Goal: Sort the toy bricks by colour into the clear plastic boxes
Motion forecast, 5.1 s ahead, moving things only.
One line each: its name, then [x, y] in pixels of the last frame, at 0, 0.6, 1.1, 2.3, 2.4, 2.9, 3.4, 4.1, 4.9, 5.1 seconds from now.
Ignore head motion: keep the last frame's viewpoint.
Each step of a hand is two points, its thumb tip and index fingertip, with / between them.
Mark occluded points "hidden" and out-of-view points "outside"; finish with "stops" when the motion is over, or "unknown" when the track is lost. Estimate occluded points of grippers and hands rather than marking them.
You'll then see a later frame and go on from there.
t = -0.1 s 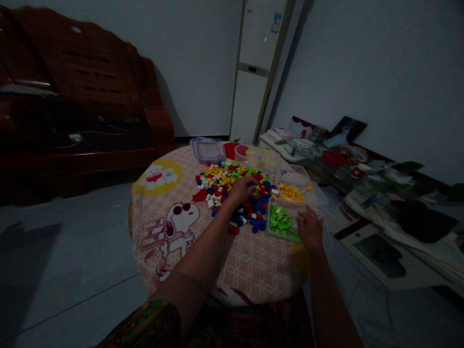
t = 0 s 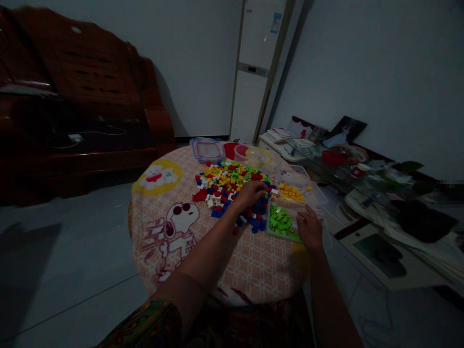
left hand: [263, 193]/[267, 191] [246, 186]/[252, 184] [230, 190]/[235, 188] [271, 204]/[276, 203] [271, 204]/[277, 203] [244, 187]/[247, 187] [246, 190]/[249, 191] [255, 190]/[259, 191] [260, 185]/[263, 177] [251, 178]/[251, 169]

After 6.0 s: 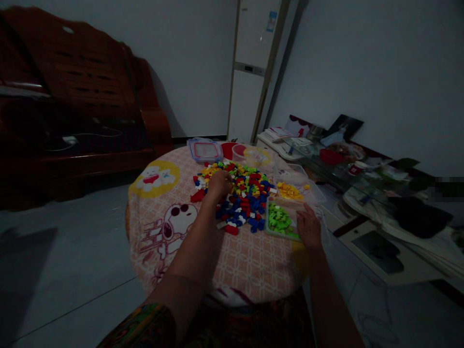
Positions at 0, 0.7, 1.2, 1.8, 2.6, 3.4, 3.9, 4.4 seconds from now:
green toy brick: hidden [234, 185] [262, 192] hidden hidden hidden hidden hidden
left hand: [226, 182]/[232, 181] [232, 190]/[236, 188] [259, 194]/[262, 194] [238, 187]/[242, 185] [225, 191]/[227, 189] [265, 198]/[270, 197] [251, 189]/[256, 186] [220, 190]/[225, 187]

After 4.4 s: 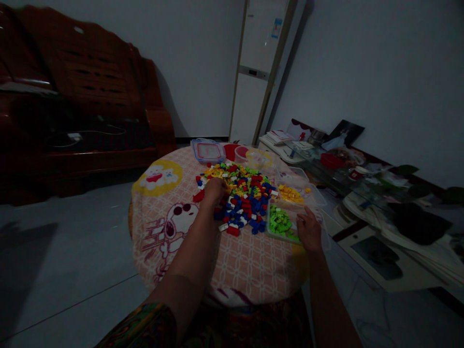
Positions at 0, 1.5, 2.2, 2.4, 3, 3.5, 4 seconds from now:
green toy brick: hidden hidden hidden hidden [232, 194] [255, 194] hidden
left hand: [222, 191]/[227, 188] [270, 204]/[276, 201] [230, 196]/[233, 196] [229, 197]/[233, 196] [229, 198]/[233, 197] [252, 195]/[254, 195] [255, 193]/[260, 192]

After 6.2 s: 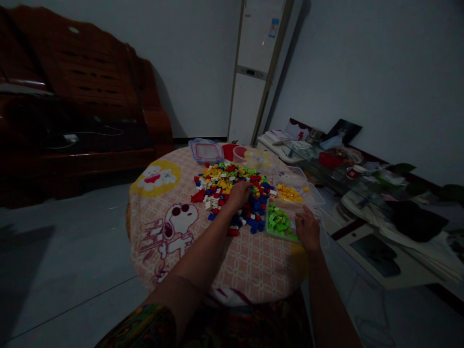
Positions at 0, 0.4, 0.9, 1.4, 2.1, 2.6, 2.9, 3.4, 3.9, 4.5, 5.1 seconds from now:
left hand: [249, 191]/[255, 187] [238, 192]/[243, 191] [236, 193]/[244, 189] [243, 188]/[248, 184] [252, 193]/[257, 190] [245, 195]/[250, 194] [243, 192]/[249, 189] [264, 201]/[272, 199] [248, 190]/[252, 189] [243, 196]/[246, 196] [248, 189]/[251, 186]

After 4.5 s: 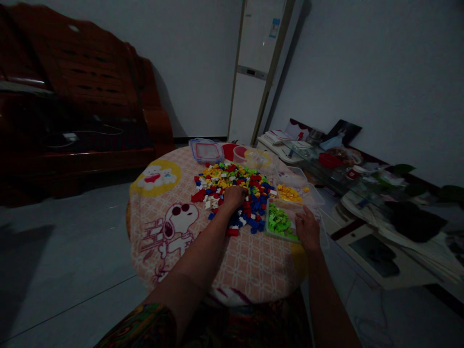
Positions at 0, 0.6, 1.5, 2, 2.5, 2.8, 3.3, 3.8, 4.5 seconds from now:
left hand: [243, 196]/[246, 196] [248, 189]/[251, 186] [248, 191]/[254, 186] [245, 194]/[253, 189] [260, 194]/[268, 190] [271, 202]/[280, 199] [254, 191]/[251, 192] [251, 190]/[252, 189] [272, 206]/[279, 204]

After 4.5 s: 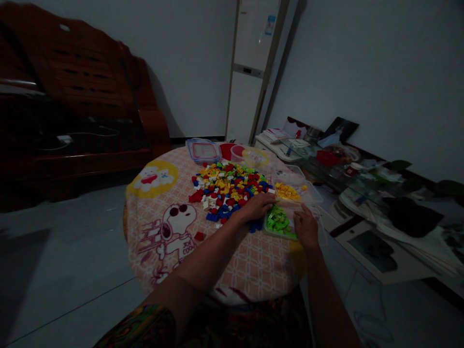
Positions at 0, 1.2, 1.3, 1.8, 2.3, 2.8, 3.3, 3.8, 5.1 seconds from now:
green toy brick: hidden [257, 192] [260, 193] [272, 200] hidden hidden hidden hidden hidden
left hand: [270, 205]/[277, 203] [256, 195]/[258, 192] [258, 195]/[262, 191] [269, 202]/[275, 198] [235, 186]/[237, 180] [229, 188]/[230, 187] [229, 190]/[231, 188] [228, 190]/[232, 189] [224, 181]/[225, 178]

